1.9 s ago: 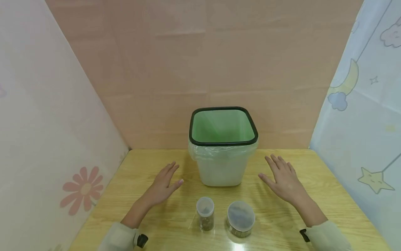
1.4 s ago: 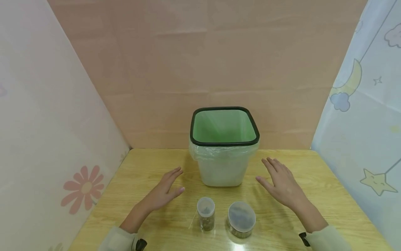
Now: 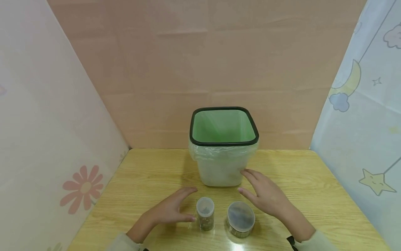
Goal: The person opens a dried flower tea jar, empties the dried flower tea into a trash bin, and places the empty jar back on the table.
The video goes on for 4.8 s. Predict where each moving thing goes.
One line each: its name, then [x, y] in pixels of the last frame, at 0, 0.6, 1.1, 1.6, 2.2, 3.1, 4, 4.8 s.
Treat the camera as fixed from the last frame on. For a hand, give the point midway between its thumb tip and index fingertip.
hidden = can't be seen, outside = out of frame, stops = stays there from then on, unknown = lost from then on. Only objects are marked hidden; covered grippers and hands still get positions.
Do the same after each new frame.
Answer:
narrow clear jar of dried flower tea: [206, 218] [206, 218] [206, 218] [206, 218] [205, 217] [204, 217] [204, 217] [201, 209]
left hand: [199, 206] [203, 208] [206, 211] [209, 212] [212, 213] [217, 215] [216, 212] [213, 211]
right hand: [243, 182] [233, 185] [226, 188] [217, 194] [207, 200] [198, 210] [199, 212] [203, 203]

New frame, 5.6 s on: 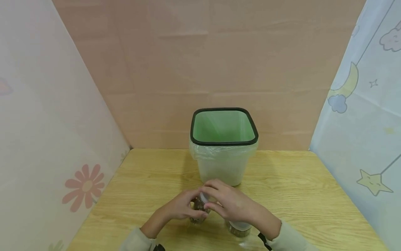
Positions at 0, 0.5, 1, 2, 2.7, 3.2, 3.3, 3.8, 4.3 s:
narrow clear jar of dried flower tea: [199, 208] [198, 207] [200, 208] [203, 204] [204, 202] stops
small translucent jar lid: [208, 198] [207, 198] [208, 198] [212, 192] [213, 192] stops
left hand: [213, 209] [213, 207] [214, 209] [218, 205] [217, 207] [218, 202] [219, 202] [217, 203] [219, 201]
right hand: [204, 203] [204, 202] [204, 203] [206, 194] [207, 196] [208, 194] [208, 195] [209, 192] [211, 195]

